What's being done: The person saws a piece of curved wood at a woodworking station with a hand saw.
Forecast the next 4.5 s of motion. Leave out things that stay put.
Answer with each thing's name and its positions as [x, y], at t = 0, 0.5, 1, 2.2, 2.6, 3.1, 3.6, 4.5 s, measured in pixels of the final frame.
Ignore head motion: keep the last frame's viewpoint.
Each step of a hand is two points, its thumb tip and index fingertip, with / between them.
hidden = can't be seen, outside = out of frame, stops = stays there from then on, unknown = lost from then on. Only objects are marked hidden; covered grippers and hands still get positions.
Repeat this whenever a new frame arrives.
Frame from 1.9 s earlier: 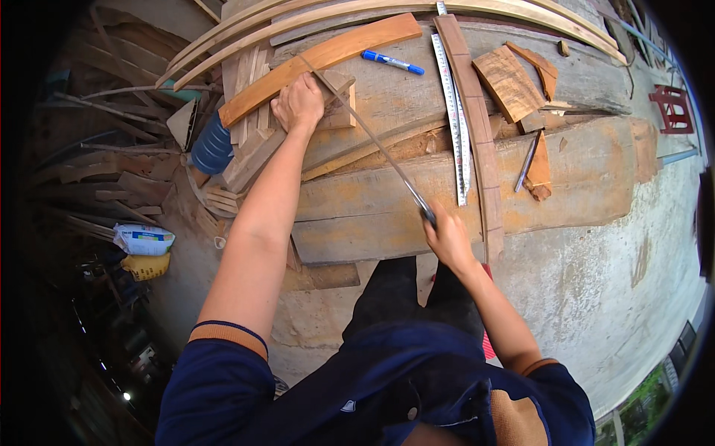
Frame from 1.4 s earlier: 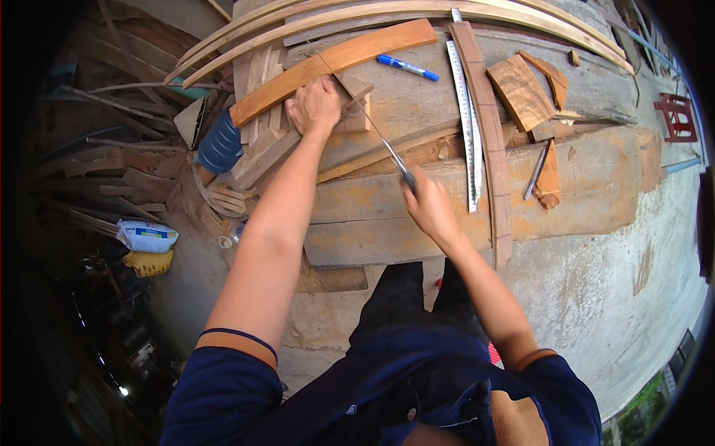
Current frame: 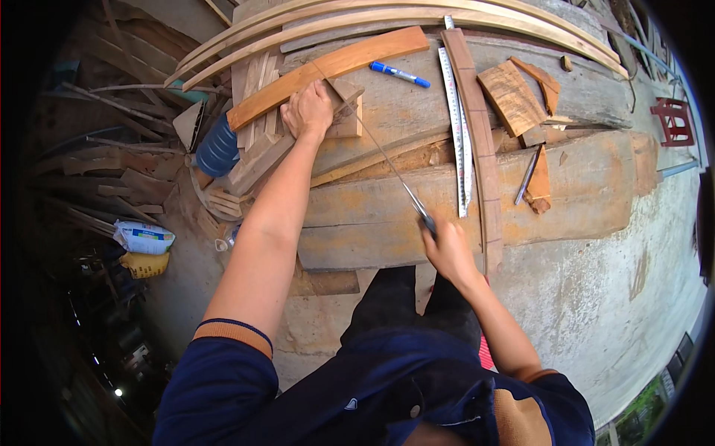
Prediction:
hand saw with black handle: [382, 153] [391, 159] [388, 152] [401, 164] [371, 128] [351, 97] [362, 99] [356, 90]
left hand: [321, 82]/[319, 90] [321, 83]/[321, 92] [319, 82]/[320, 93] [320, 80]/[320, 89] [320, 80]/[318, 89] [324, 78]/[321, 86] [335, 80]/[334, 88] [350, 97]/[331, 71]
right hand: [421, 221]/[425, 214] [432, 232]/[436, 224] [427, 221]/[430, 211] [435, 227]/[435, 217] [411, 186]/[415, 181] [386, 145]/[393, 142] [395, 158]/[397, 153] [393, 150]/[395, 149]

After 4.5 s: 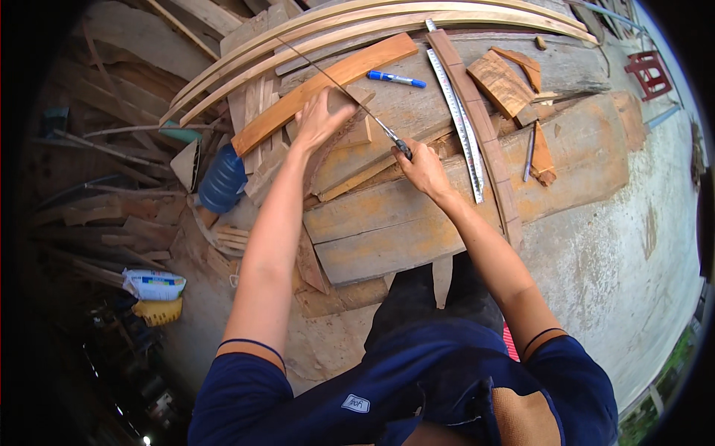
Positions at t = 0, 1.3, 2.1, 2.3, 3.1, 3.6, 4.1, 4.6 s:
hand saw with black handle: [355, 100] [329, 110] [378, 172] [334, 115] [390, 178] [379, 167] [363, 150] [343, 122]
thick grey-brown curved wood piece: [299, 143] [288, 153] [284, 153] [287, 150] [285, 155] [284, 158] [285, 154] [289, 150]
left hand: [350, 108]/[327, 87] [305, 99]/[308, 111] [299, 99]/[302, 117] stops
right hand: [400, 152]/[401, 151] [373, 165]/[377, 161] [429, 231]/[432, 224] [386, 173]/[390, 172] [437, 239]/[438, 234] [425, 223]/[427, 219] [409, 207]/[412, 204] [387, 177]/[389, 175]

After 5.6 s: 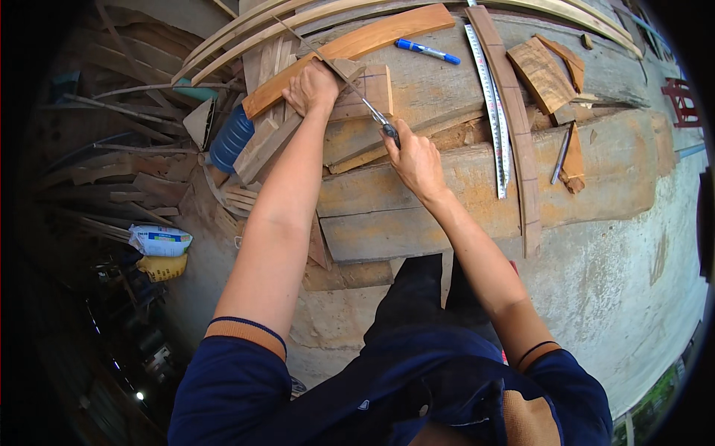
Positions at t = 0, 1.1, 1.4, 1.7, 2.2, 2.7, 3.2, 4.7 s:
hand saw with black handle: [347, 83] [360, 90] [403, 151] [357, 88] [364, 95] [371, 110] [384, 125] [404, 159]
right hand: [384, 138]/[398, 135] [399, 146]/[404, 144] [441, 214]/[443, 207] [400, 147]/[405, 144] [405, 157]/[411, 154] [413, 165]/[416, 162] [425, 184]/[428, 178] [446, 227]/[449, 213]

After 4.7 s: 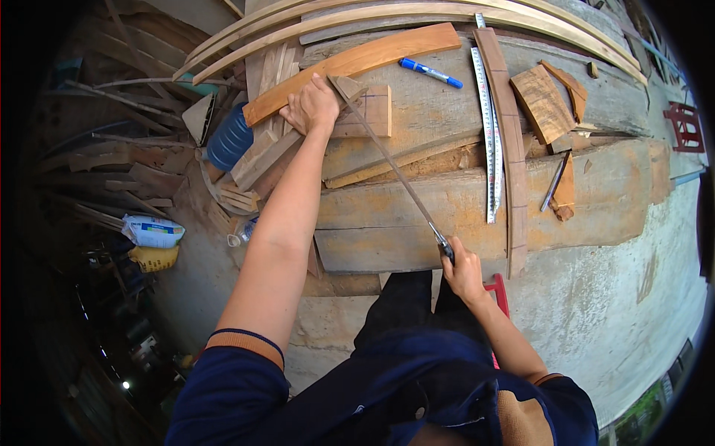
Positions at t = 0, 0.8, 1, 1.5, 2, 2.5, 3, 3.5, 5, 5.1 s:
hand saw with black handle: [401, 177] [356, 98] [390, 155] [353, 108] [356, 99] [391, 157] [371, 123] [360, 99] [394, 157] [375, 117]
right hand: [437, 246]/[440, 233] [396, 164]/[402, 161] [428, 227]/[431, 217] [380, 164]/[389, 163] [386, 151]/[393, 153] [428, 234]/[431, 228] [405, 192]/[410, 190] [394, 166]/[401, 165] [425, 220]/[428, 214] [405, 176]/[411, 171]

